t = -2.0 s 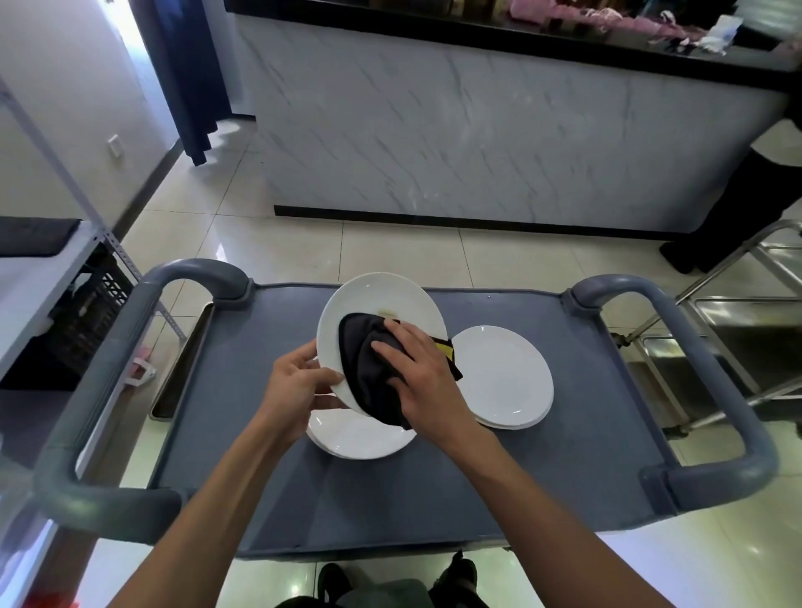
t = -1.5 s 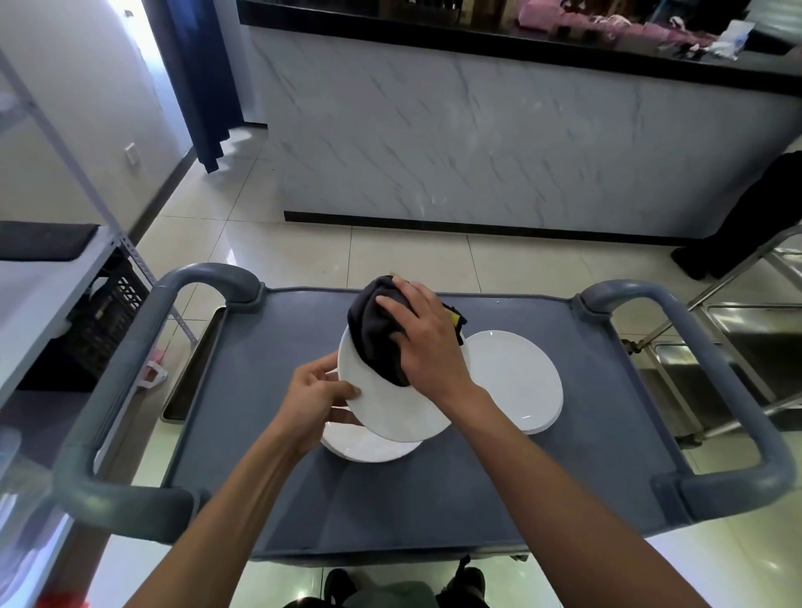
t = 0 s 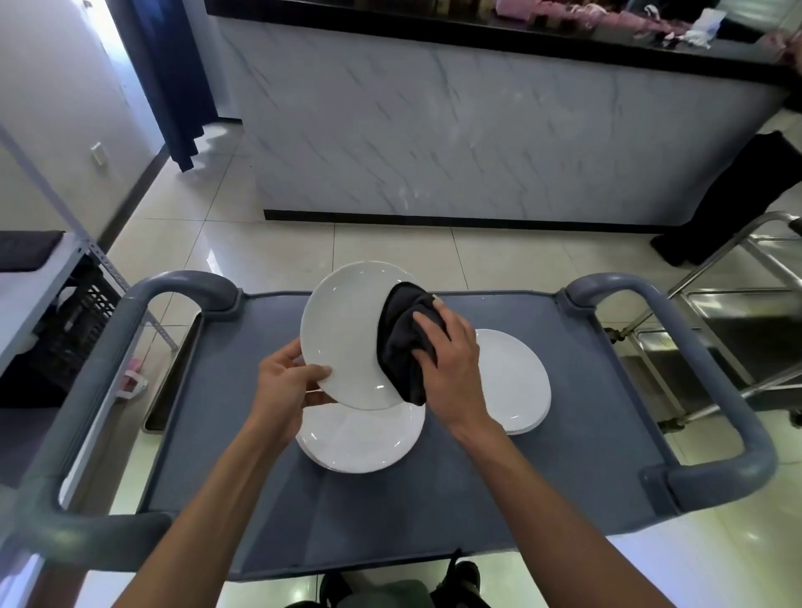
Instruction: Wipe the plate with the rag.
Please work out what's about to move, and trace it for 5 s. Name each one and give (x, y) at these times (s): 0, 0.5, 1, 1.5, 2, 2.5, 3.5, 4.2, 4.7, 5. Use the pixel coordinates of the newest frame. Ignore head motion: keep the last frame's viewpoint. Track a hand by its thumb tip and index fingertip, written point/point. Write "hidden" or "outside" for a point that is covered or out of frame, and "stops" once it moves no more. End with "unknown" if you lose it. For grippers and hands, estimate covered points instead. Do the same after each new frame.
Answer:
black rag: (405, 340) (439, 315) (500, 303) (539, 313) (558, 319) (552, 322) (549, 377) (522, 350) (525, 364) (537, 340)
white round plate: (367, 336) (405, 343) (463, 329) (507, 341) (527, 344) (518, 347) (506, 341) (518, 366) (519, 374) (532, 359)
left hand: (328, 375)/(332, 339) (364, 370)/(366, 334) (420, 346)/(425, 315) (456, 323)/(470, 332) (470, 325)/(483, 332) (474, 335)/(489, 352) (454, 350)/(458, 347) (496, 366)/(489, 353) (500, 374)/(497, 359) (517, 361)/(516, 343)
right hand: (421, 353)/(419, 315) (443, 328)/(468, 272) (501, 318)/(518, 259) (544, 327)/(559, 276) (564, 333)/(579, 282) (568, 335)/(575, 293) (562, 370)/(566, 335) (529, 345)/(527, 311) (529, 380)/(523, 337) (547, 342)/(539, 312)

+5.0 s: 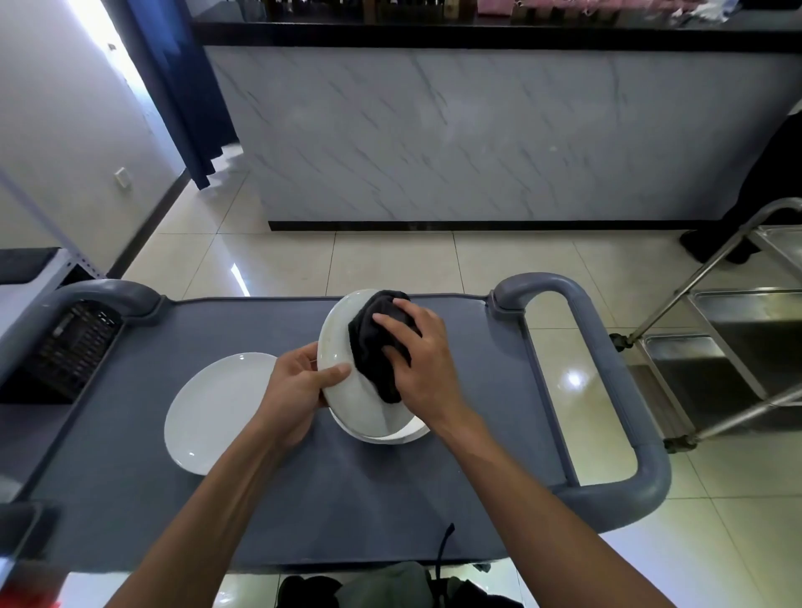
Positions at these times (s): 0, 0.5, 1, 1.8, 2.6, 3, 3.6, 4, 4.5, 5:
black rag: (378, 343) (349, 330) (367, 311) (238, 329) (309, 331) (264, 309) (339, 331) (400, 349) (455, 360) (477, 369)
white round plate: (370, 364) (362, 378) (333, 352) (269, 294) (250, 340) (271, 367) (303, 369) (320, 334) (378, 320) (386, 358)
left hand: (348, 366)/(355, 347) (348, 373)/(357, 352) (286, 358)/(298, 340) (217, 310)/(232, 296) (178, 342)/(203, 326) (221, 360)/(242, 346) (264, 362)/(275, 352) (280, 339)/(287, 326) (354, 337)/(357, 345) (365, 392)/(387, 383)
right hand: (393, 347)/(379, 314) (361, 343)/(329, 324) (373, 306)/(375, 280) (241, 344)/(236, 310) (313, 327)/(322, 296) (272, 315)/(265, 281) (349, 336)/(339, 309) (407, 360)/(397, 333) (465, 362)/(462, 332) (486, 370)/(487, 342)

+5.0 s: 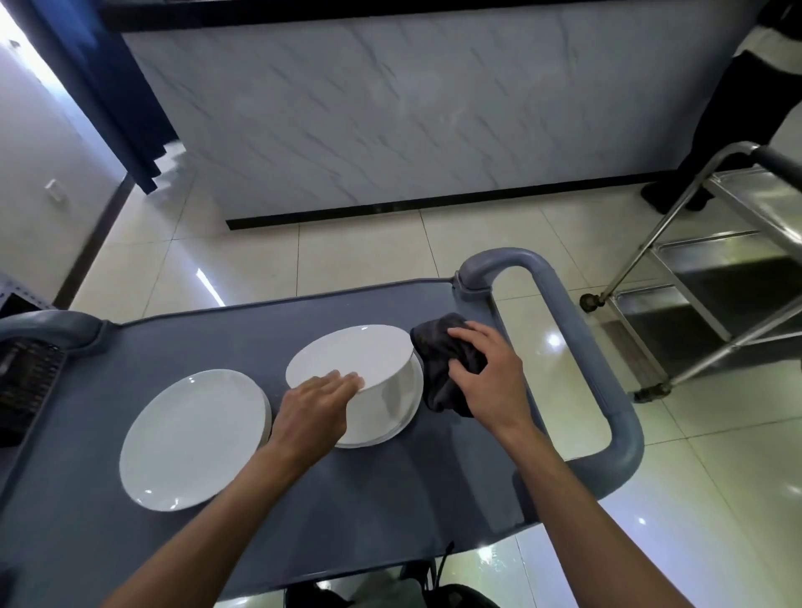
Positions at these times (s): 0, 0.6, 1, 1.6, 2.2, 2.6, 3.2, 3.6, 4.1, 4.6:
black rag: (444, 361) (430, 378) (417, 387) (393, 398) (352, 398) (254, 406) (144, 447) (162, 439) (166, 437) (157, 443)
white round plate: (351, 360) (353, 383) (352, 386) (360, 385) stops
left hand: (331, 400)/(353, 387) (336, 451)/(357, 426) (352, 438)/(369, 419) (360, 444)/(356, 446) (315, 444)/(312, 448) (170, 457)/(167, 441) (138, 464)/(128, 469) (143, 462)/(131, 466) (134, 465)/(140, 455) (124, 468)/(137, 456)
right hand: (453, 361)/(451, 332) (440, 378)/(434, 349) (427, 388)/(420, 359) (403, 399)/(395, 371) (363, 400)/(353, 371) (267, 406)/(251, 377) (160, 452)/(143, 430) (171, 467)/(167, 416) (176, 463)/(190, 402) (171, 464)/(168, 419)

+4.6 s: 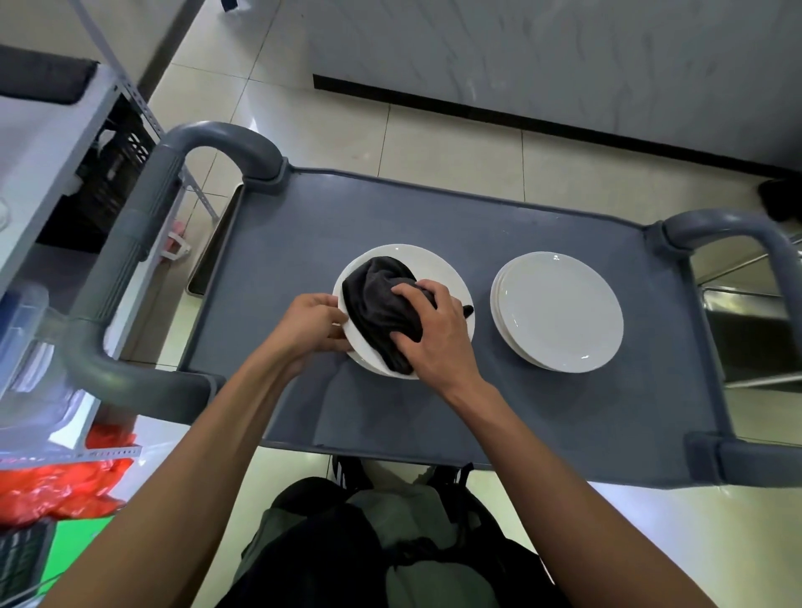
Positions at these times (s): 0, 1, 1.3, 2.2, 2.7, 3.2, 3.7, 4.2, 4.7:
black rag: (383, 310) (385, 308) (384, 280) (533, 282) (579, 311) (634, 256) (587, 255) (584, 266) (627, 253)
white round plate: (403, 310) (410, 306) (415, 308) (530, 256) (581, 264) (607, 296) (617, 313) (613, 323) (603, 272)
left hand: (341, 324)/(356, 316) (362, 333)/(385, 289) (367, 336)/(387, 296) (480, 299)/(491, 258) (527, 306)/(535, 263) (541, 322)/(559, 285) (556, 331)/(578, 285) (549, 340)/(569, 297) (544, 313)/(555, 270)
right hand: (395, 334)/(397, 289) (397, 322)/(382, 283) (396, 293)/(381, 256) (544, 295)/(537, 251) (592, 329)/(588, 285) (648, 265)/(654, 222) (597, 264)/(586, 222) (600, 272)/(584, 237) (644, 263)/(650, 224)

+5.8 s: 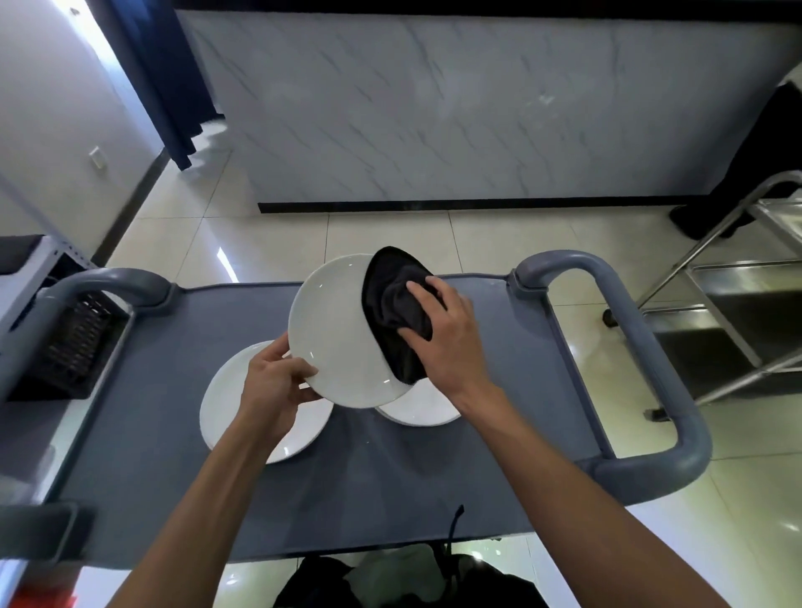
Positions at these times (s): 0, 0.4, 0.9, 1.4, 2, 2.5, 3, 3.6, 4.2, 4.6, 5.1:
black rag: (397, 310) (366, 302) (373, 311) (392, 301) (428, 334) (420, 354) (415, 345) (414, 328) (431, 318) (435, 327) (419, 344)
white round plate: (356, 331) (332, 331) (331, 331) (352, 318) (383, 327) (373, 317) (400, 334) (423, 367) (406, 358) (394, 349) (382, 312)
left hand: (311, 376)/(322, 328) (278, 369)/(296, 322) (280, 355)/(297, 318) (290, 295)/(333, 307) (355, 334)/(373, 330) (343, 324)/(341, 303) (378, 336)/(377, 315) (406, 365)/(406, 335) (375, 371)/(379, 345) (360, 356)/(362, 335) (356, 322)/(349, 299)
right hand: (404, 329)/(413, 284) (368, 323)/(388, 265) (371, 326)/(399, 261) (406, 313)/(419, 264) (437, 333)/(446, 298) (430, 361)/(432, 317) (426, 341)/(427, 302) (415, 324)/(407, 292) (435, 291)/(436, 272) (439, 318)/(451, 289) (425, 352)/(433, 313)

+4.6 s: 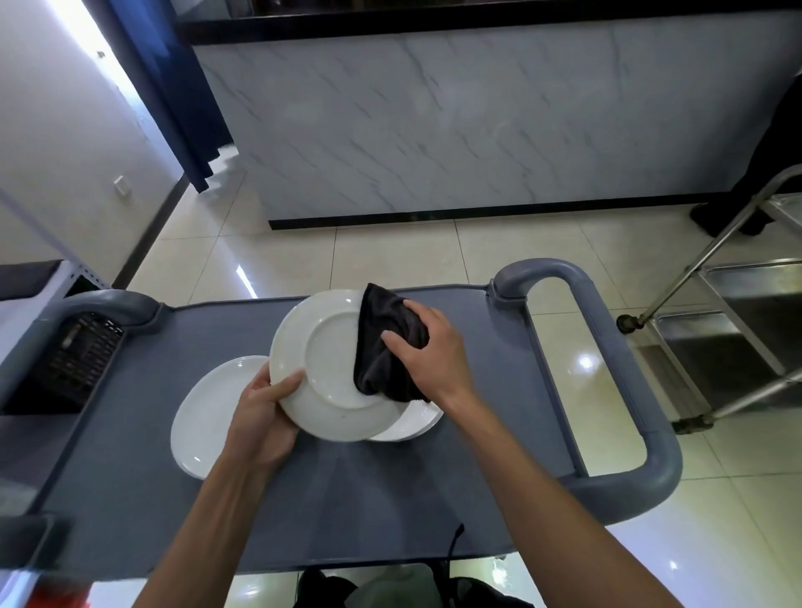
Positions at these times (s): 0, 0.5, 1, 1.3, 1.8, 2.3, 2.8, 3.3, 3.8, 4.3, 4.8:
black rag: (386, 342) (368, 359) (339, 368) (394, 339) (365, 317) (331, 351) (357, 347) (306, 361) (319, 375) (399, 380) (447, 396)
white round plate: (341, 365) (331, 329) (325, 322) (323, 336) (361, 374) (333, 399) (286, 343) (287, 328) (284, 337) (330, 317) (367, 348)
left hand: (305, 373)/(308, 352) (303, 339)/(298, 316) (288, 335)/(290, 316) (283, 344)/(287, 317) (333, 366)/(342, 338) (307, 387)/(316, 365) (244, 346)/(253, 326) (258, 334)/(262, 314) (255, 336)/(259, 317) (311, 335)/(316, 328) (347, 378)/(373, 373)
right hand: (387, 333)/(404, 304) (373, 368)/(383, 328) (358, 386)/(350, 345) (405, 343)/(405, 306) (374, 311)/(360, 278) (340, 340)/(322, 313) (365, 334)/(371, 307) (288, 395)/(313, 338) (324, 414)/(325, 369) (404, 391)/(413, 349) (450, 401)/(458, 360)

